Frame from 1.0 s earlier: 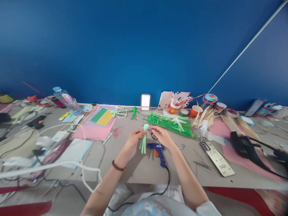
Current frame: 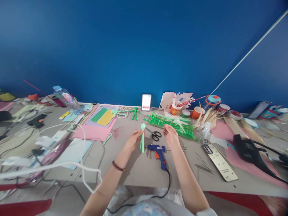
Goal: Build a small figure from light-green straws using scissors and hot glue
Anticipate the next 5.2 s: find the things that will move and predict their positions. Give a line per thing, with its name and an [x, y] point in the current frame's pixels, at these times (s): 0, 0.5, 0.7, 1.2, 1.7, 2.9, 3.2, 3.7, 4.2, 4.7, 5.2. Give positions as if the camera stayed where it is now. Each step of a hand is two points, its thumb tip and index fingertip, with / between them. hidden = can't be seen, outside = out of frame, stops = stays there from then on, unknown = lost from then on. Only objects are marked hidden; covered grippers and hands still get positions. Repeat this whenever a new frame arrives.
left hand: [144, 131]/[143, 132] [143, 130]/[143, 131] [142, 131]/[143, 131] [143, 131]/[142, 133] [145, 132]/[145, 134] [147, 135]/[149, 138] [145, 135]/[147, 137] stops
right hand: [166, 126]/[166, 127] [189, 126]/[190, 128] [187, 125]/[189, 125] [169, 128]/[168, 129] [157, 133]/[155, 130] [151, 135]/[150, 136] stops

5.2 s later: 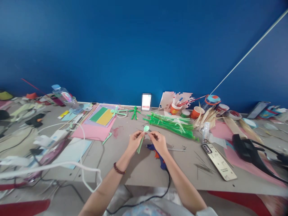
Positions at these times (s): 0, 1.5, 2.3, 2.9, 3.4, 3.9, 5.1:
light-green pipe-cleaner figure with round head: [143, 137] [141, 136] [139, 134] [138, 133] [141, 133] stops
long light-green pipe cleaner: hidden hidden [166, 115] [173, 121] [163, 141] [158, 142] [154, 142]
left hand: [145, 132]/[146, 136] [142, 131]/[143, 133] [140, 129]/[142, 130] [139, 129]/[140, 128] [140, 130]/[139, 129] [140, 131]/[139, 131] [141, 133]/[140, 132]
right hand: [150, 135]/[148, 136] [163, 126]/[161, 126] [162, 114]/[161, 115] [161, 114]/[159, 114] [150, 135]/[146, 135] [143, 138]/[142, 134] [145, 137]/[142, 136]

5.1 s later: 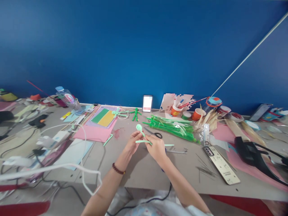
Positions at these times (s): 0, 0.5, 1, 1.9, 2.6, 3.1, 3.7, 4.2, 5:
long light-green pipe cleaner: [155, 143] [154, 144] [154, 144] [163, 143] [160, 142] [163, 142] [161, 145] [162, 144] [160, 143]
left hand: [142, 135]/[141, 134] [141, 135]/[140, 135] [142, 134]/[142, 134] [140, 131]/[140, 131] [142, 132]/[140, 132] [143, 132]/[140, 128] [141, 131]/[141, 128] [139, 131]/[141, 129] [142, 131]/[141, 131]
right hand: [146, 139]/[143, 138] [145, 139]/[143, 140] [146, 138]/[143, 139] [148, 135]/[146, 136] [146, 135]/[141, 131] [146, 135]/[142, 130] [145, 133]/[143, 131] [145, 133]/[143, 131] [145, 134]/[142, 134]

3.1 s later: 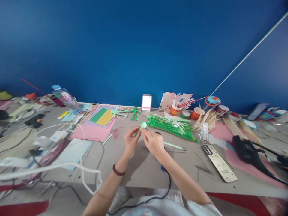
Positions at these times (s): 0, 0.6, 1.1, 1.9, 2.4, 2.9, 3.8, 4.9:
left hand: [142, 132]/[140, 128] [140, 131]/[140, 127] [139, 130]/[140, 128] [141, 131]/[140, 131] [141, 130]/[140, 131] [145, 129]/[145, 129] [147, 128]/[146, 130] [144, 129]/[143, 131]

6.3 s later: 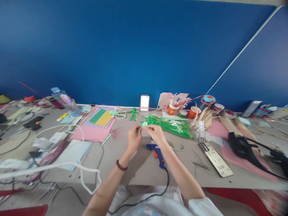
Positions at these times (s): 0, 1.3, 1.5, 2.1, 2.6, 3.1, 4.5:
light-green pipe-cleaner figure with round head: [142, 128] [143, 128] [142, 127] [142, 134] [145, 132] [144, 134] [146, 136]
long light-green pipe cleaner: [158, 133] [162, 130] [159, 135] [159, 134] [160, 131] [160, 134] [163, 130]
left hand: [142, 129]/[142, 129] [146, 128]/[144, 128] [143, 127]/[142, 128] [144, 129]/[143, 131] [143, 129]/[143, 128] [144, 127]/[144, 129] [150, 134]/[149, 134]
right hand: [145, 128]/[143, 129] [150, 125]/[150, 127] [147, 129]/[145, 131] [149, 129]/[147, 130] [150, 127]/[149, 127] [150, 129]/[148, 130] [152, 130]/[151, 131]

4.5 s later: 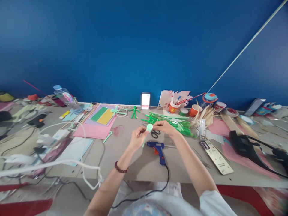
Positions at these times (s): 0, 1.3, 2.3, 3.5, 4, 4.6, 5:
light-green pipe-cleaner figure with round head: [147, 133] [144, 129] [141, 132] stops
long light-green pipe cleaner: [164, 128] [162, 130] [158, 134] stops
left hand: [150, 132]/[149, 131] [147, 128]/[147, 128] [143, 126]/[143, 130] [142, 127]/[142, 130] [145, 127]/[144, 128] stops
right hand: [152, 128]/[152, 129] [151, 127]/[150, 128] [148, 130]/[146, 131] stops

